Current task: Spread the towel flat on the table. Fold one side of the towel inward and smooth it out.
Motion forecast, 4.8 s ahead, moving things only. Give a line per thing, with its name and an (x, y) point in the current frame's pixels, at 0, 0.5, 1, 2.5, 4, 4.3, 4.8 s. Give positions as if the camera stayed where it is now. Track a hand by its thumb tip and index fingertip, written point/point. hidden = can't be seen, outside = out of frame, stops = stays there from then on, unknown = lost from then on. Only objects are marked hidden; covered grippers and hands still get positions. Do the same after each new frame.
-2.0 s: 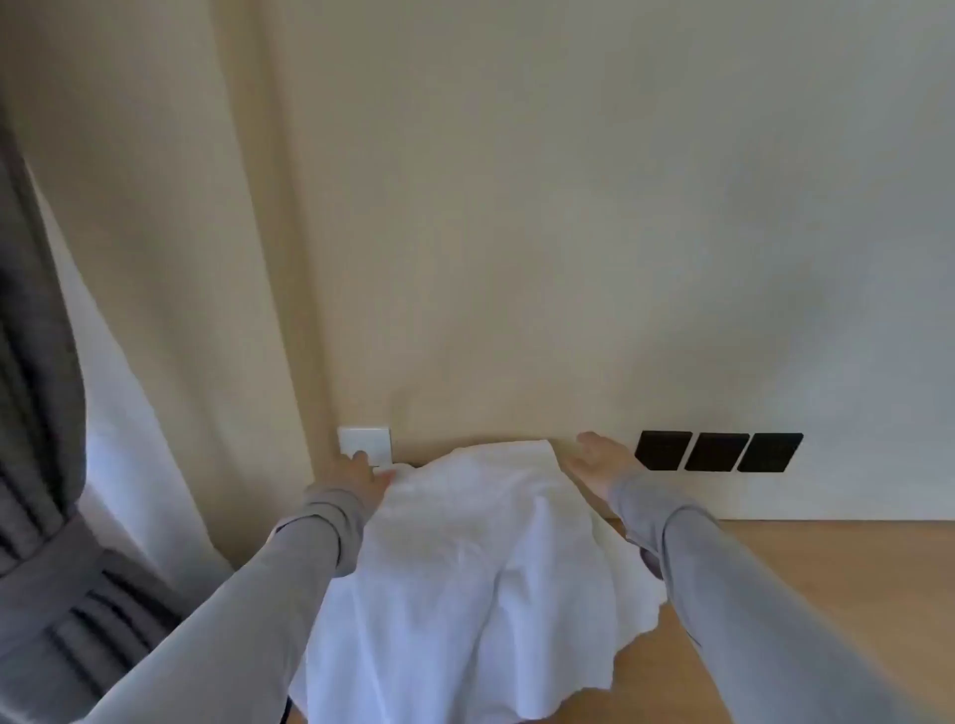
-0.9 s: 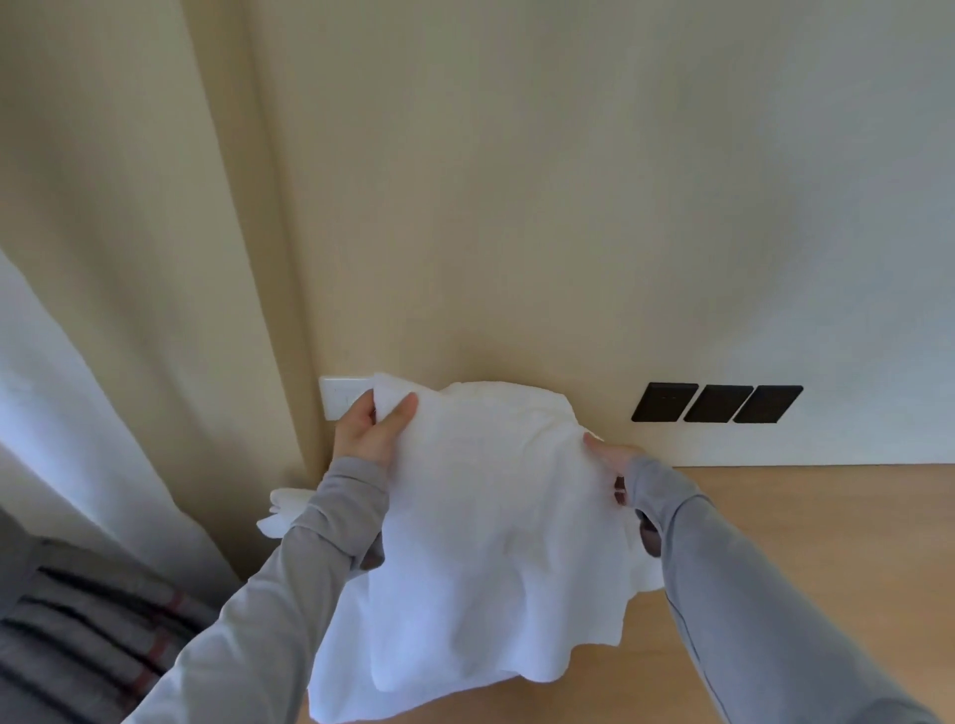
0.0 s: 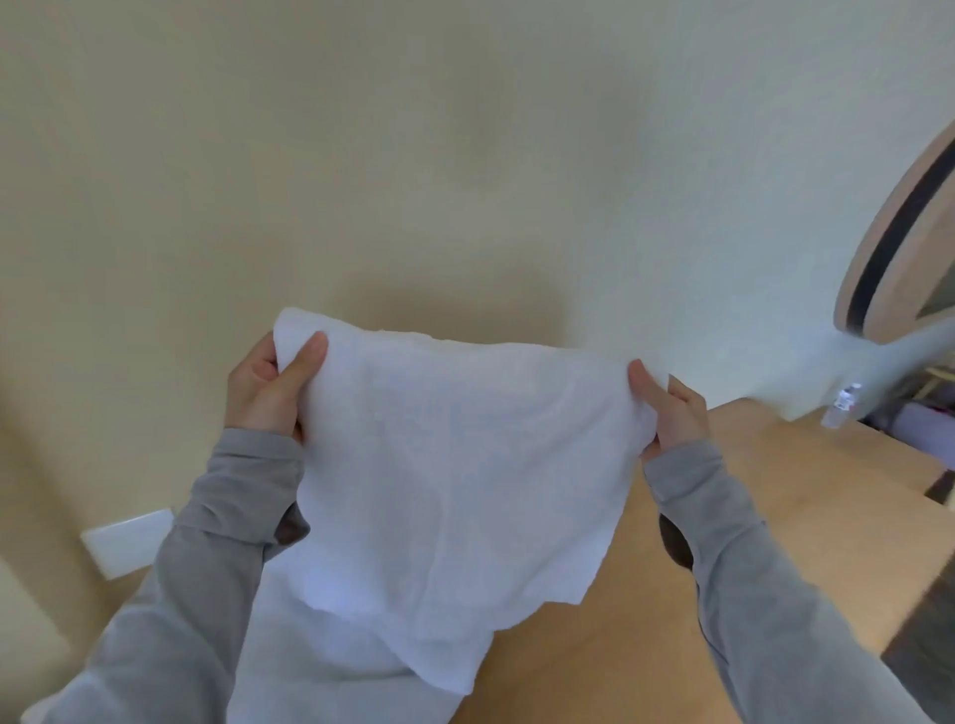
white U Hotel towel: (455, 470) (845, 463) (946, 482) (708, 528) (744, 539) (730, 544) (744, 537)
left hand: (321, 336)/(321, 332) (672, 311)/(679, 318) (788, 348)/(777, 361) (685, 594)/(675, 627) (642, 578)/(598, 578) (704, 583)/(657, 573) (659, 636)/(621, 638)
right hand: (623, 363)/(633, 378) outside outside (790, 524)/(814, 555) (786, 499)/(777, 465) (767, 560)/(739, 545) (781, 542)/(763, 523)

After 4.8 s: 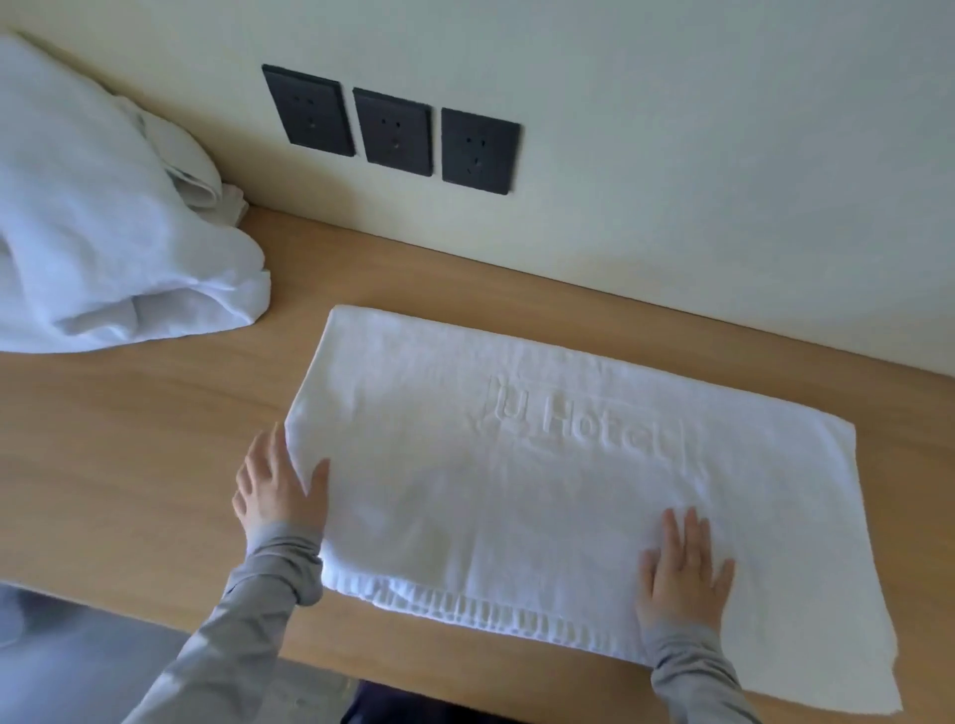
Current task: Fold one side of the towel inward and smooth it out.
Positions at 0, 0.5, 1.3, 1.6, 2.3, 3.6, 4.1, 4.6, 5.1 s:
white U Hotel towel: (582, 493) (552, 503) (534, 509) (516, 510) (537, 515) (516, 518) (512, 518) (505, 480) (448, 490)
left hand: (322, 463)/(276, 428) (302, 492)/(273, 492) (296, 516)/(293, 525) (293, 494)/(285, 499) (270, 467)/(287, 451) (291, 493)/(288, 483) (281, 480)/(288, 480) (288, 531)/(289, 504) (254, 547)/(257, 526)
right hand: (645, 546)/(666, 511) (286, 608)/(280, 536) (348, 466)/(341, 462) (283, 502)/(271, 481) (334, 477)/(341, 505) (281, 518)/(278, 506) (273, 514)/(273, 504) (353, 446)/(310, 437) (361, 319)/(336, 329)

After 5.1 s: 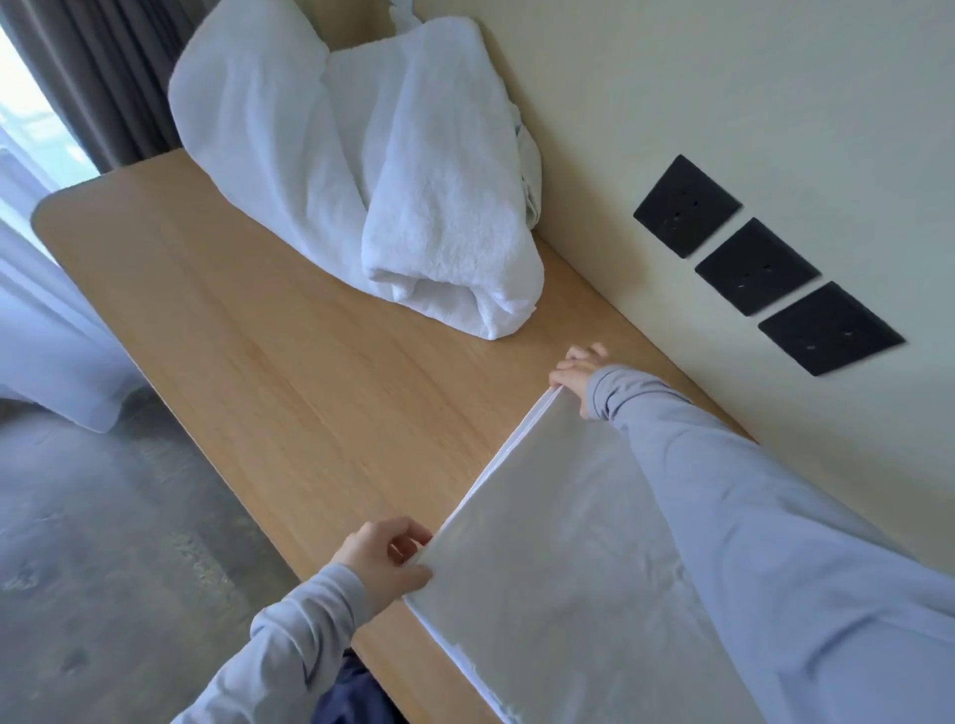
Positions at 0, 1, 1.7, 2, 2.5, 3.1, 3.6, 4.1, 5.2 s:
white U Hotel towel: (627, 642) (704, 580) hidden hidden hidden hidden hidden hidden (706, 641)
left hand: (423, 572)/(434, 552) (481, 309)/(525, 305) unknown
right hand: (591, 398)/(555, 388) (942, 303)/outside unknown

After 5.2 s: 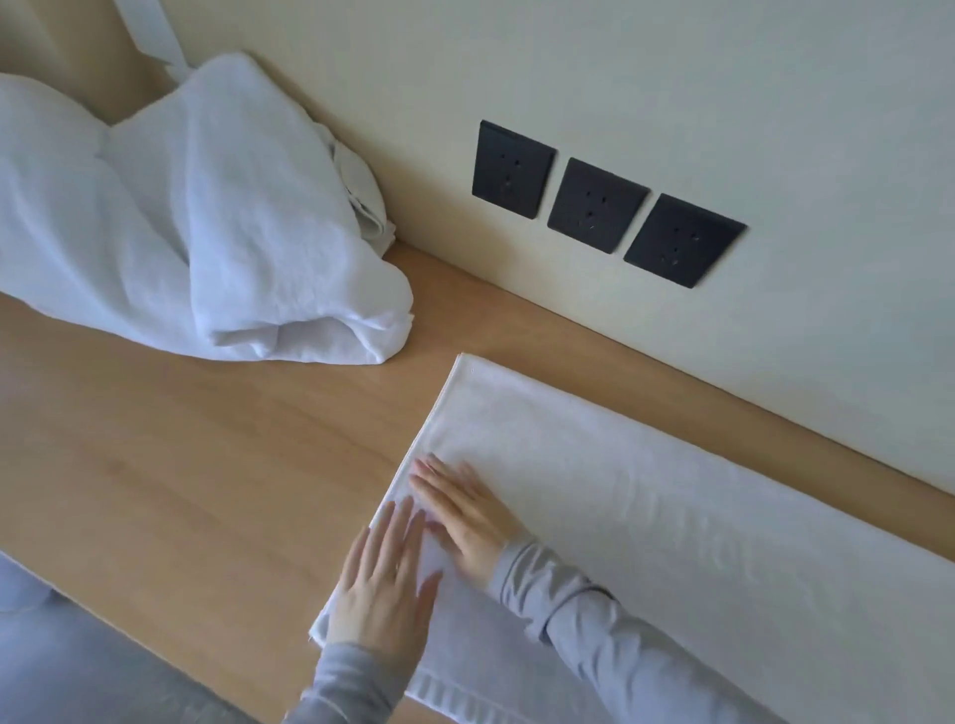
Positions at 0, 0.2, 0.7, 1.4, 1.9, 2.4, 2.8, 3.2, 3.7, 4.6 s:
white U Hotel towel: (671, 590) (644, 595) stops
left hand: (431, 552)/(412, 529) (440, 570)/(414, 524) (437, 570)/(414, 519) (403, 551)/(377, 500) (489, 590)/(443, 533) (491, 592)/(446, 530) (501, 596)/(452, 528) (594, 654)/(572, 579) (643, 654)/(605, 580) (720, 615)/(676, 547)
right hand: (437, 518)/(420, 475) (445, 496)/(426, 447) (417, 518)/(403, 465) (460, 560)/(460, 496) (525, 557)/(521, 501) (603, 521)/(618, 475) (745, 671)/(765, 623) (628, 675)/(642, 620) outside/(843, 702) (830, 593)/(850, 543)

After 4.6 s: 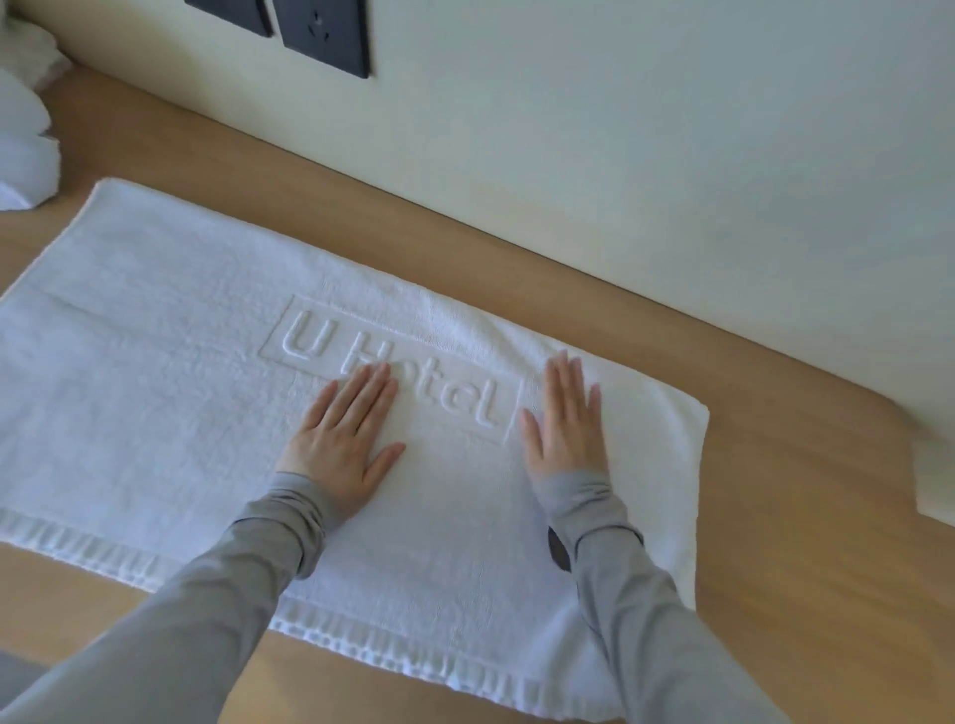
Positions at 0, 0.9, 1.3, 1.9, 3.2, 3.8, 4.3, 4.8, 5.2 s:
white U Hotel towel: (351, 440) (351, 440) (350, 436) (349, 433) (369, 440) (374, 452) (366, 444) (371, 447) (365, 441)
left hand: (401, 433)/(383, 379) (505, 453)/(485, 404) (510, 460)/(493, 407) (511, 460)/(493, 406) (512, 463)/(500, 405) outside/(640, 618) (575, 558)/(576, 556) (622, 614)/(639, 627) outside/(613, 697)
right hand: (529, 406)/(554, 357) (518, 432)/(527, 387) (694, 406)/(704, 390) (695, 401)/(699, 399) (678, 579)/(698, 594) (677, 647)/(689, 667) (657, 676)/(667, 671) (665, 662)/(673, 657) outside

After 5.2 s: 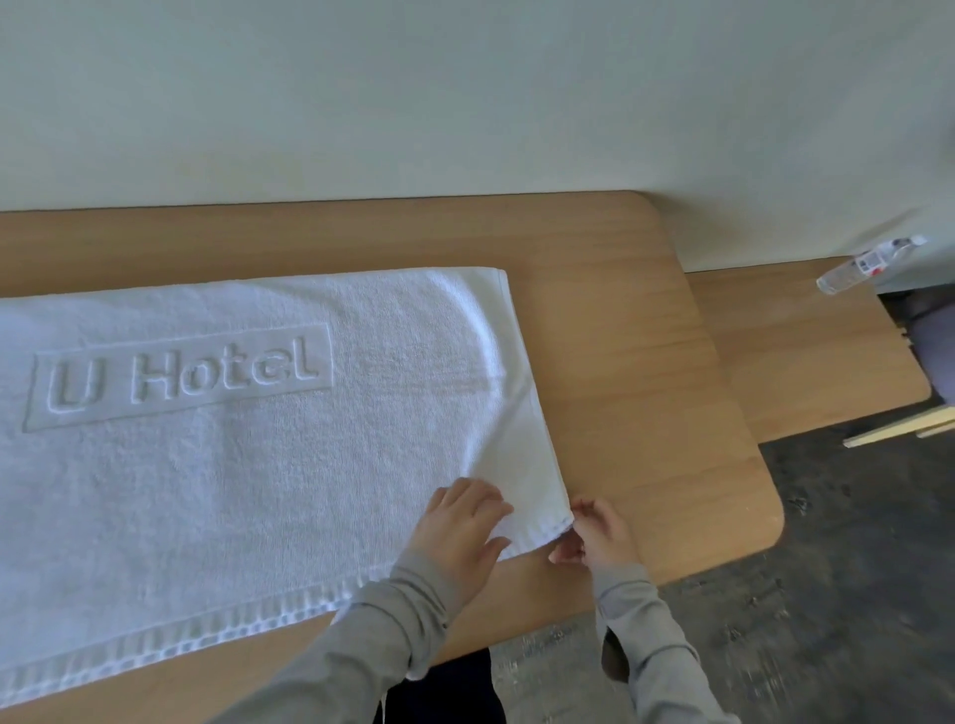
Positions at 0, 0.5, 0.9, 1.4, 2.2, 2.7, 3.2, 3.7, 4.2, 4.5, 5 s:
white U Hotel towel: (194, 455) (209, 450) (207, 454) (197, 456) (197, 456) (197, 456) (197, 456) (197, 456) (197, 456) (200, 468) (221, 482)
left hand: (503, 556)/(507, 521) (538, 550)/(532, 543) (516, 498)/(513, 490) (388, 452)/(366, 411) (392, 448)/(364, 403) (391, 451)/(364, 403) (392, 451)/(364, 402) (391, 451)/(364, 403) (384, 462)/(344, 419) (433, 483)/(367, 480) (506, 501)/(507, 545)
right hand: (569, 515)/(568, 519) (563, 509)/(554, 522) (565, 507)/(562, 528) (389, 458)/(389, 421) (476, 312)/(475, 272) (432, 465)/(438, 414) (486, 482)/(497, 431) (463, 500)/(466, 449) (512, 418)/(502, 369) (496, 314)/(481, 277) (474, 285)/(483, 282)

